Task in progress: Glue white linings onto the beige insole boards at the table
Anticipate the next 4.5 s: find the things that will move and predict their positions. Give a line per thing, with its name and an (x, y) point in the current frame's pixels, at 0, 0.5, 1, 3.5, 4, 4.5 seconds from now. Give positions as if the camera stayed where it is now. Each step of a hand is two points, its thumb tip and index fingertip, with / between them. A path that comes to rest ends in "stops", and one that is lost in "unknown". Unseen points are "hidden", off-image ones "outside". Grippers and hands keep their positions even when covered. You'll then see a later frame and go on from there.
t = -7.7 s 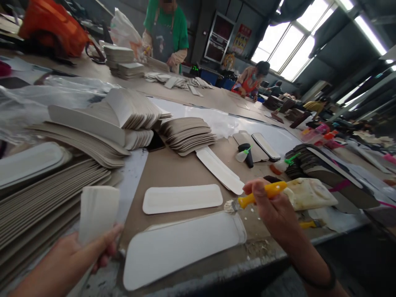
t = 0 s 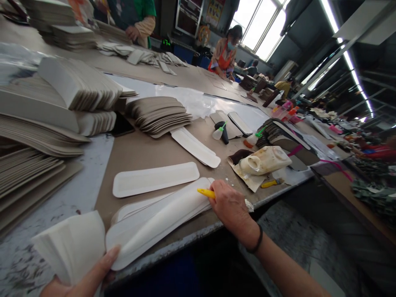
yellow-handled glue brush: (213, 196) (210, 194) (222, 190) (225, 218) (221, 223) (223, 204)
bundle of white linings: hidden hidden (70, 268) (34, 289) (37, 281) (41, 274)
single white lining: (162, 221) (161, 222) (163, 225) (160, 234) (144, 243) (153, 227)
white-faced insole board: (162, 224) (162, 224) (163, 228) (159, 236) (143, 247) (153, 228)
right hand: (213, 194)/(211, 193) (213, 191)/(210, 192) (216, 189)/(214, 192) (200, 214)/(203, 214) (206, 210)/(211, 220) (207, 202)/(213, 212)

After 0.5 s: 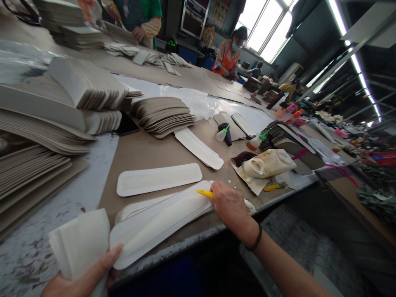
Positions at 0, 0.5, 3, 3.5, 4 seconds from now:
yellow-handled glue brush: (213, 196) (226, 193) (229, 221) (225, 227) (227, 208)
bundle of white linings: hidden (75, 265) (40, 285) (44, 277) (47, 271)
single white lining: (164, 223) (167, 226) (163, 235) (148, 244) (157, 228)
white-faced insole board: (164, 225) (169, 224) (168, 231) (150, 242) (160, 226)
right hand: (216, 193)/(213, 194) (220, 191)/(218, 195) (204, 217)/(206, 216) (210, 213)/(214, 223) (211, 204)/(216, 215)

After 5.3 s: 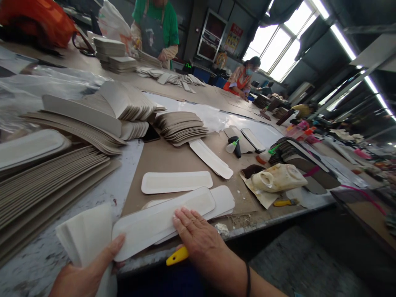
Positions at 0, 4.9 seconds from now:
yellow-handled glue brush: (184, 252) (228, 224)
bundle of white linings: (90, 246) (111, 236)
single white lining: (164, 221) (182, 218)
white-faced insole board: (164, 223) (182, 219)
left hand: (127, 232)/(118, 242) (139, 226)/(135, 230)
right hand: (181, 238)/(174, 219) (210, 205)/(218, 216)

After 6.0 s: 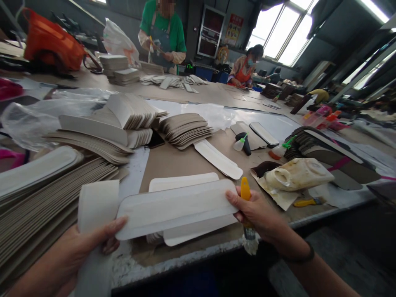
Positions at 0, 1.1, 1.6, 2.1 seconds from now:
yellow-handled glue brush: (247, 211) (328, 167) (291, 172) (314, 179)
single white lining: (178, 208) (188, 182) stops
white-faced insole board: (178, 210) (188, 183) stops
right hand: (225, 191)/(233, 205) (321, 152)/(309, 166) (284, 173)/(284, 174) (304, 179)/(308, 185)

